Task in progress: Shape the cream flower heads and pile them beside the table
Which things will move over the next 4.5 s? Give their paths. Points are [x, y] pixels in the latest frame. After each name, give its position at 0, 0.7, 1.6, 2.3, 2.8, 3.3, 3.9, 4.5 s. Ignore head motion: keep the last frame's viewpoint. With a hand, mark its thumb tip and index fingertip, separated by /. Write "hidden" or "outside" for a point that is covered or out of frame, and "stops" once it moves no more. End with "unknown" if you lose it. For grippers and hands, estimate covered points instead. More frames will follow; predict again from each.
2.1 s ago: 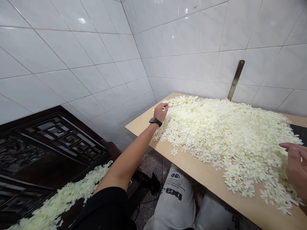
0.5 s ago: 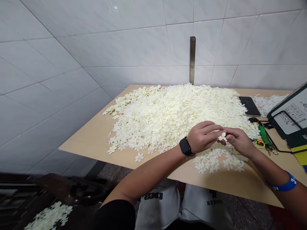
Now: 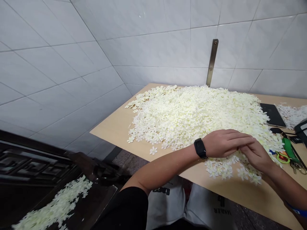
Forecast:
left hand: [240, 146]/[254, 142] [241, 145]/[250, 132] [239, 140]/[237, 137] [234, 131]/[234, 133] [238, 138]/[243, 132] [238, 134]/[225, 142] [240, 136]/[233, 137] [237, 131]/[240, 129]
right hand: [239, 142]/[235, 150] [239, 138]/[240, 148] [240, 135]/[239, 135] [235, 137]/[236, 135] [239, 134]/[239, 139] [235, 139]/[233, 140] [240, 134]/[237, 132] [239, 132]/[241, 132]

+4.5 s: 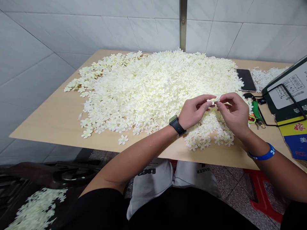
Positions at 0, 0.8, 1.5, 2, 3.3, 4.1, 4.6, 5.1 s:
left hand: [215, 101]/[218, 99] [211, 102]/[213, 103] [212, 102]/[212, 103] [216, 101]/[211, 105] [211, 97]/[206, 103] [214, 104]/[215, 103] stops
right hand: [217, 102]/[219, 102] [213, 107]/[213, 105] [213, 108]/[214, 106] [214, 106]/[215, 106] [215, 102]/[219, 104] [214, 104]/[216, 106] stops

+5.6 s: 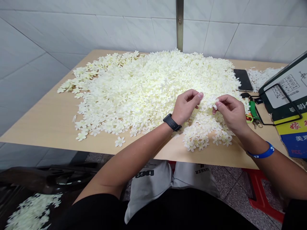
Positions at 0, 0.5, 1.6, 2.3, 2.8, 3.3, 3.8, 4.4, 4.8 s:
cream flower head: [215, 104] [213, 103] [213, 105] [204, 98] [89, 83] hidden hidden hidden hidden
left hand: [206, 92]/[200, 101] [213, 104]/[213, 101] [211, 103]/[210, 105] [206, 99]/[208, 95] [93, 83]/[100, 79] [76, 99]/[79, 93] [65, 98]/[75, 97] [77, 99]/[77, 97] [70, 100]/[73, 99]
right hand: [215, 102]/[216, 105] [214, 103]/[216, 106] [212, 103]/[214, 107] [216, 99]/[220, 104] [224, 97]/[221, 91] unknown

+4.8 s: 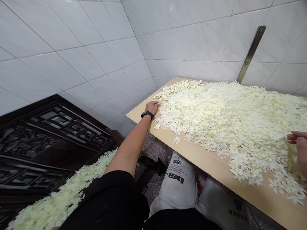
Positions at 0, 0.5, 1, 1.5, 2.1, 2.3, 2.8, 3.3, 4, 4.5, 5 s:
cream flower head: [159, 104] [247, 130] [297, 148] [292, 148] [287, 149] [283, 149] [280, 145] [283, 145] [284, 143] [282, 149] [285, 143]
left hand: [158, 103]/[159, 103] [244, 134]/[255, 120] [297, 159]/outside [286, 151]/outside [284, 149]/outside [283, 153]/outside [283, 148]/[299, 147] [278, 145]/[298, 145] [274, 147]/outside [280, 149]/[290, 150] [278, 146]/[304, 140]

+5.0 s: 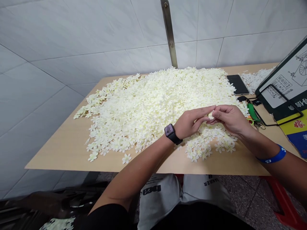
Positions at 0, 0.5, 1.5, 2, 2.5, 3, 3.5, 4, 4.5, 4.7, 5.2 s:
cream flower head: [211, 116] [212, 118] [213, 122] [211, 119] [209, 121] [209, 120] [209, 120] [209, 110] [209, 112] [210, 118] [211, 116]
left hand: [209, 120]/[220, 108] [206, 117]/[218, 113] [216, 126]/[216, 123] [212, 124]/[222, 111] [214, 124]/[220, 112] [206, 120]/[222, 111] [209, 123]/[215, 118] [209, 115]/[209, 104] [212, 116]/[199, 123] [213, 115]/[198, 125] [211, 110]/[200, 124]
right hand: [209, 113]/[212, 117] [212, 113]/[202, 122] [217, 119]/[205, 130] [208, 117]/[211, 127] [207, 119]/[204, 121] [207, 120]/[204, 116] [207, 118]/[205, 120] [208, 113]/[207, 109] [208, 116]/[216, 126] stops

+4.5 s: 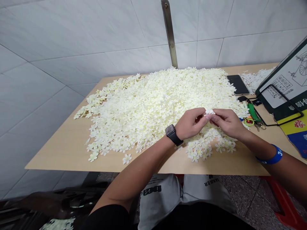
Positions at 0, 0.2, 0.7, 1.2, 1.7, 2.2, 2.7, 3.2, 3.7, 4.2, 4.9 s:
left hand: [212, 116]/[200, 123] [213, 115]/[199, 125] [212, 110]/[201, 124] [213, 110]/[202, 120] [215, 120]/[203, 125] [214, 115]/[199, 125] [215, 113]/[202, 125] [215, 113]/[202, 126] [214, 112]/[204, 125] [209, 110]/[210, 109] [205, 108]/[204, 111]
right hand: [208, 116]/[216, 126] [210, 115]/[217, 126] [209, 114]/[217, 126] [212, 112]/[219, 123] [212, 119]/[220, 127] [211, 115]/[220, 126] [211, 114]/[220, 126] [210, 115]/[220, 126] [213, 112]/[221, 123] [211, 107]/[210, 113] [209, 112]/[210, 111]

